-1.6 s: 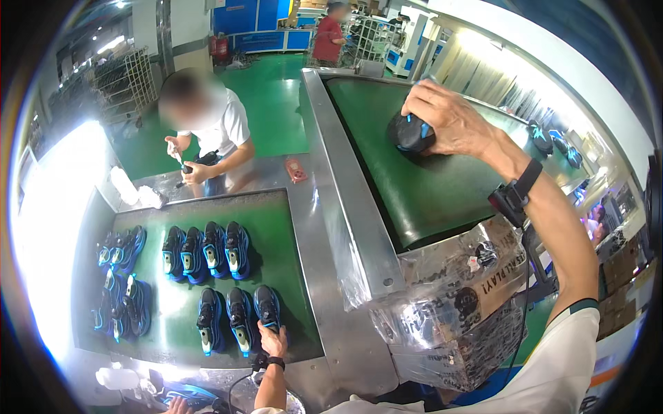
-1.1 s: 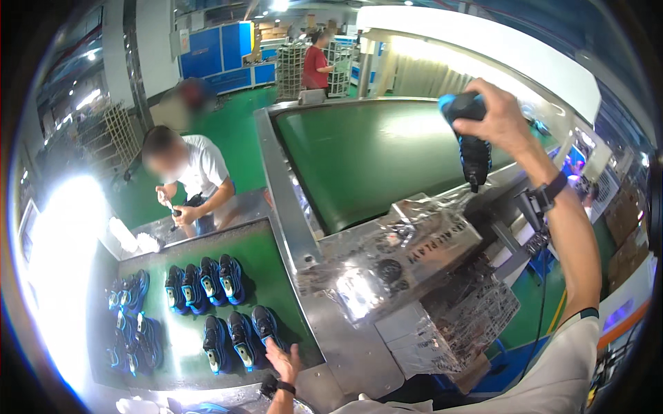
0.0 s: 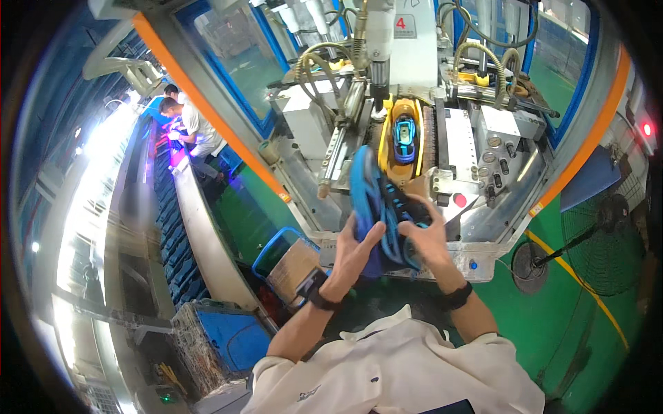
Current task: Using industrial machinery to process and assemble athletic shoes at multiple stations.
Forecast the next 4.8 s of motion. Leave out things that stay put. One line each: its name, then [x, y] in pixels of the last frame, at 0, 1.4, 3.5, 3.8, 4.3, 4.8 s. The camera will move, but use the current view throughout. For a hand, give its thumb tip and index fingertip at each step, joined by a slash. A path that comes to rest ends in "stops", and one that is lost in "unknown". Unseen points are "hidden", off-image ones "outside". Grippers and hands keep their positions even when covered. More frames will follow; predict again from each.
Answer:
black and blue sneaker: [385, 215] [408, 150] hidden hidden hidden hidden
black and blue sneaker: [404, 138] [283, 206] outside stops
black and blue sneaker: hidden hidden [118, 376] [118, 376] [118, 376] [126, 390]
left hand: [379, 223]/[372, 212] [263, 252]/[260, 253] outside stops
right hand: [398, 226]/[408, 197] [403, 128]/[413, 119] unknown

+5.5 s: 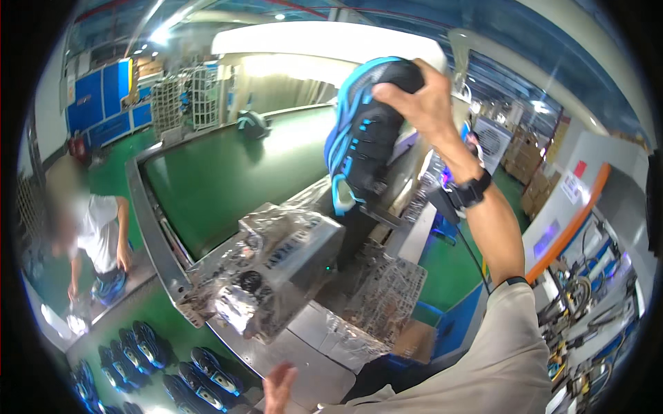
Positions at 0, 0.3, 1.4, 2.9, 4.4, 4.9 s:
black and blue sneaker: [368, 129] [460, 308] hidden [546, 370] hidden hidden
black and blue sneaker: hidden hidden [539, 368] [504, 366] [242, 374] [257, 362]
left hand: [289, 375]/[284, 365] [442, 334]/[454, 320] [549, 369]/[545, 362] [460, 380]/[470, 366] [232, 376]/[228, 379] [122, 250]/[111, 236]
right hand: [374, 89]/[388, 74] [521, 247]/[509, 241] unknown

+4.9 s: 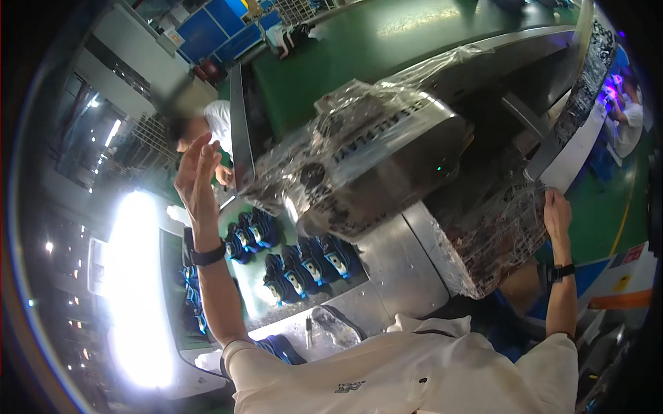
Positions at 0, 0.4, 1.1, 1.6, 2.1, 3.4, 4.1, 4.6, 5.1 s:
black and mint sneaker: [290, 37] [298, 34] [405, 31] [503, 228] [497, 223] hidden outside outside outside
black and blue sneaker: hidden hidden hidden hidden hidden hidden hidden [580, 358] [552, 370]
left hand: [207, 145]/[205, 134] [277, 46]/[258, 56] [342, 27]/[338, 26] [478, 212]/[467, 191] [492, 233]/[484, 204] unknown
right hand: [550, 192]/[551, 189] [542, 199]/[546, 192] [541, 201]/[559, 181] [516, 257]/[532, 228] [507, 249]/[519, 224] unknown

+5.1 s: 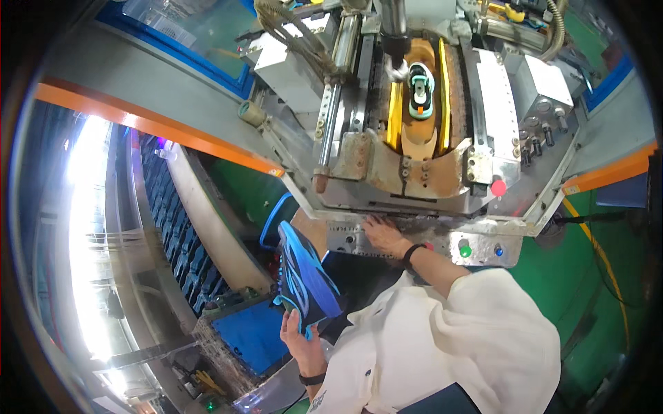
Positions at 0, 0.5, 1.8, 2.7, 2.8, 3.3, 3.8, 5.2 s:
black and blue sneaker: [305, 279] [318, 277] [322, 387] [303, 409] [298, 410] outside stops
black and blue sneaker: hidden hidden outside outside outside outside [183, 386] [537, 120]
black and blue sneaker: hidden hidden hidden hidden hidden hidden outside [416, 87]
left hand: [314, 319]/[292, 308] [302, 309]/[304, 300] [328, 393]/[328, 392] [307, 411]/[310, 409] [303, 412]/[305, 411] [288, 399]/[287, 396] [213, 402]/[206, 364] [406, 101]/[404, 100]
right hand: [368, 237]/[366, 229] [377, 251]/[373, 234] [220, 299]/[207, 296] [168, 409]/outside [169, 410]/outside [156, 413]/outside [129, 373]/[125, 360] [559, 136]/[569, 125]

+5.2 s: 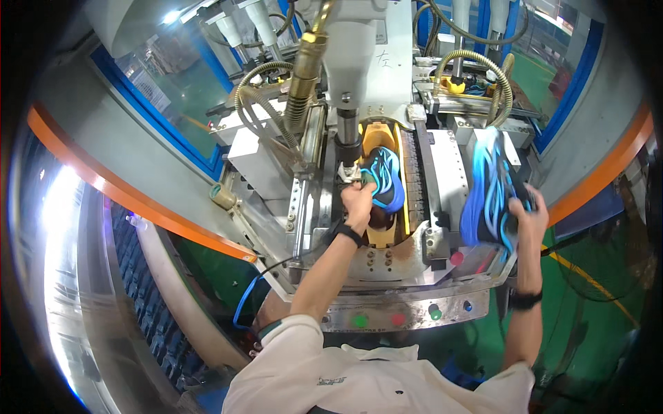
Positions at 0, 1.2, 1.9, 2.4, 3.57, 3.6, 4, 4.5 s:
black and blue sneaker: [491, 191] [389, 181] [389, 181] [389, 181] hidden hidden hidden hidden
black and blue sneaker: [382, 179] [308, 360] [314, 379] outside outside outside outside outside
left hand: [372, 188]/[370, 187] [285, 386]/[288, 379] [297, 397]/[299, 390] outside outside outside outside outside
right hand: [511, 203]/[521, 188] [344, 315]/[343, 309] [376, 46]/[412, 12] [259, 171]/[260, 136] unknown

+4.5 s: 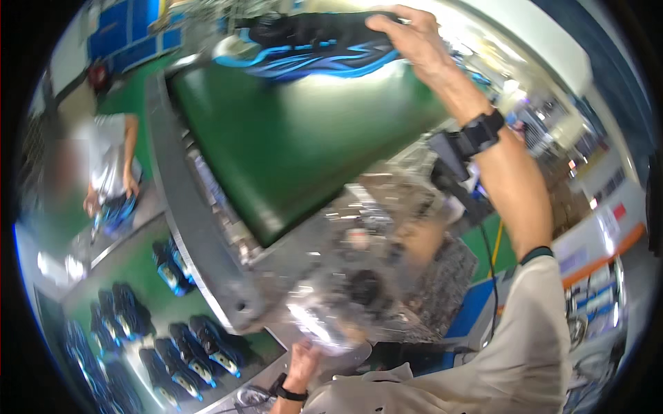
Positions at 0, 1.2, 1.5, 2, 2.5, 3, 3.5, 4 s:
black and blue sneaker: hidden [550, 393] [534, 384] [539, 387] [545, 340] [522, 353] [522, 372] [511, 386]
black and blue sneaker: [311, 46] outside outside outside [524, 383] [537, 385] stops
left hand: [321, 338]/[326, 328] [537, 391]/[530, 392] [528, 389]/[529, 379] [532, 377]/[529, 377] [525, 332]/[521, 332] [504, 340]/[499, 339] [495, 369]/[503, 357] [485, 380]/[486, 373]
right hand: [371, 30]/[371, 23] outside outside outside [529, 379]/[534, 383] [502, 379]/[506, 377] [459, 374]/[465, 369] [456, 380]/[462, 374]

